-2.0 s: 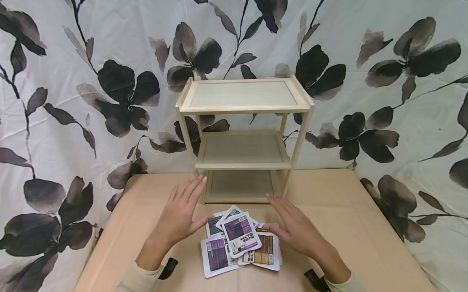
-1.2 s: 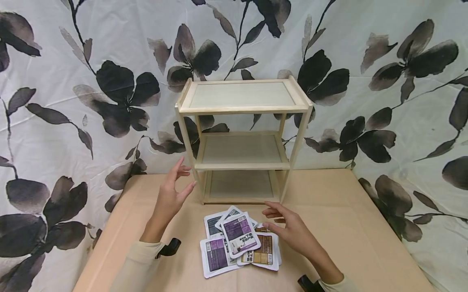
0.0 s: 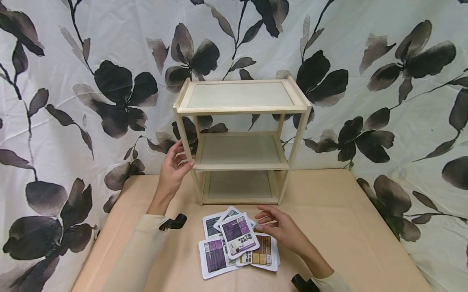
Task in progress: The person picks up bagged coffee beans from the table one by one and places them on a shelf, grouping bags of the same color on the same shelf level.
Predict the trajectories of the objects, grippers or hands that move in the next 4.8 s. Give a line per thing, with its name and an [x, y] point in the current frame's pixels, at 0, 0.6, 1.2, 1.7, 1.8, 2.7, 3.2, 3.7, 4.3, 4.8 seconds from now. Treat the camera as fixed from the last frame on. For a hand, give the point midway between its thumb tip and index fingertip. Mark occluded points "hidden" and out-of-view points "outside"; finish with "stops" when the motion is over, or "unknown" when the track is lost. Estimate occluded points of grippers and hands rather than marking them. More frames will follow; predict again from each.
purple and white coffee bag: [239, 235] [239, 235] [236, 239] [236, 239] [236, 240] [238, 238] [239, 235] [244, 233] [246, 223] [249, 205]
right hand: [263, 218] [256, 218] [248, 226] [244, 227] [243, 227] [244, 229] [248, 229] [253, 228] [257, 218] [263, 199]

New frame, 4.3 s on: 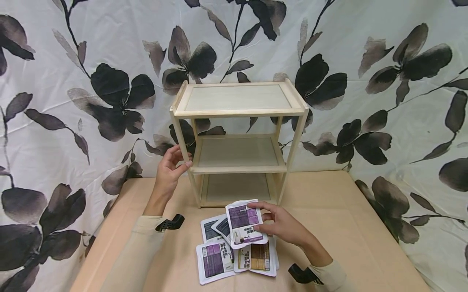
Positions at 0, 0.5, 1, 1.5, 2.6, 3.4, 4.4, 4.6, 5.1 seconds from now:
purple and white coffee bag: [246, 224] [250, 206] [253, 192] [256, 181] [268, 133] [274, 95] [270, 88] [269, 87] [264, 94]
right hand: [257, 218] [262, 200] [266, 185] [271, 174] [286, 127] [294, 90] [288, 80] [287, 79] [291, 77]

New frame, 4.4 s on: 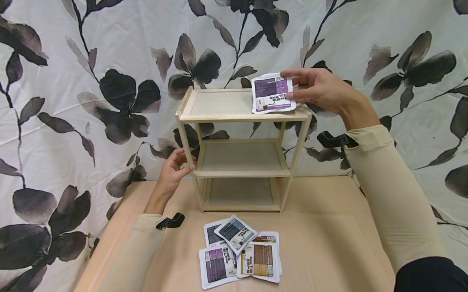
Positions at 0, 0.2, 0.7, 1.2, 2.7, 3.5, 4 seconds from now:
right hand: [291, 85] [290, 85] [294, 83] [294, 88] [257, 143] [236, 176] [226, 201]

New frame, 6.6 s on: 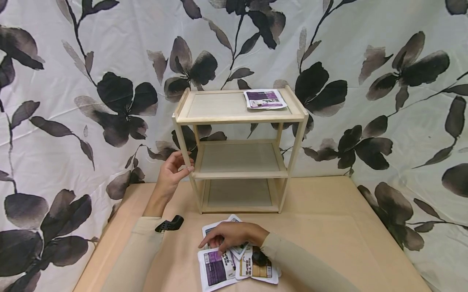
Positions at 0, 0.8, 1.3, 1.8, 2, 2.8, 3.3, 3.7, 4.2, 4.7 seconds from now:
purple and white coffee bag: [217, 268] [202, 250] [206, 240] [214, 225] [216, 226] [224, 225] [222, 233] [227, 238] [227, 232] [231, 227]
right hand: [214, 252] [216, 239] [217, 228] [226, 222] [229, 220] [236, 218] [235, 224] [238, 227] [237, 227] [241, 220]

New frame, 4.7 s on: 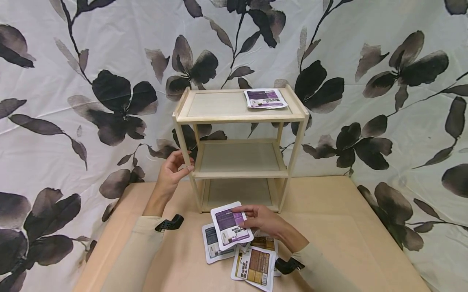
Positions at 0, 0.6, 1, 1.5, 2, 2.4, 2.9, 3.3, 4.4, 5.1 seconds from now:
purple and white coffee bag: [232, 225] [232, 211] [231, 200] [228, 188] [227, 168] [227, 153] [229, 126] [230, 112] [223, 94] [221, 101]
right hand: [242, 219] [243, 203] [244, 192] [242, 178] [243, 158] [244, 143] [246, 117] [247, 103] [238, 86] [241, 87]

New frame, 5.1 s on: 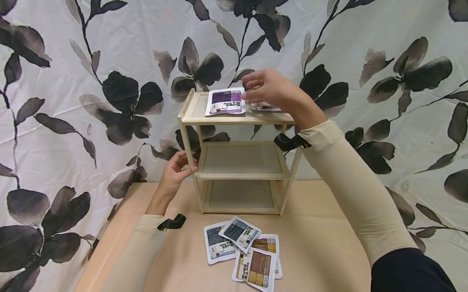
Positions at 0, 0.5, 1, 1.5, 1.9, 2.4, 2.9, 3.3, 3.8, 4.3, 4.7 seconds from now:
brown and white coffee bag: [259, 269] [259, 269] [259, 269] [259, 269] [259, 269] [259, 269] [259, 269] [259, 269] [259, 269] [253, 272] [250, 272]
right hand: [247, 88] [251, 94] [254, 120] [253, 150] [248, 171] [246, 193] [248, 212] [253, 225] [261, 241] [258, 251] [251, 250]

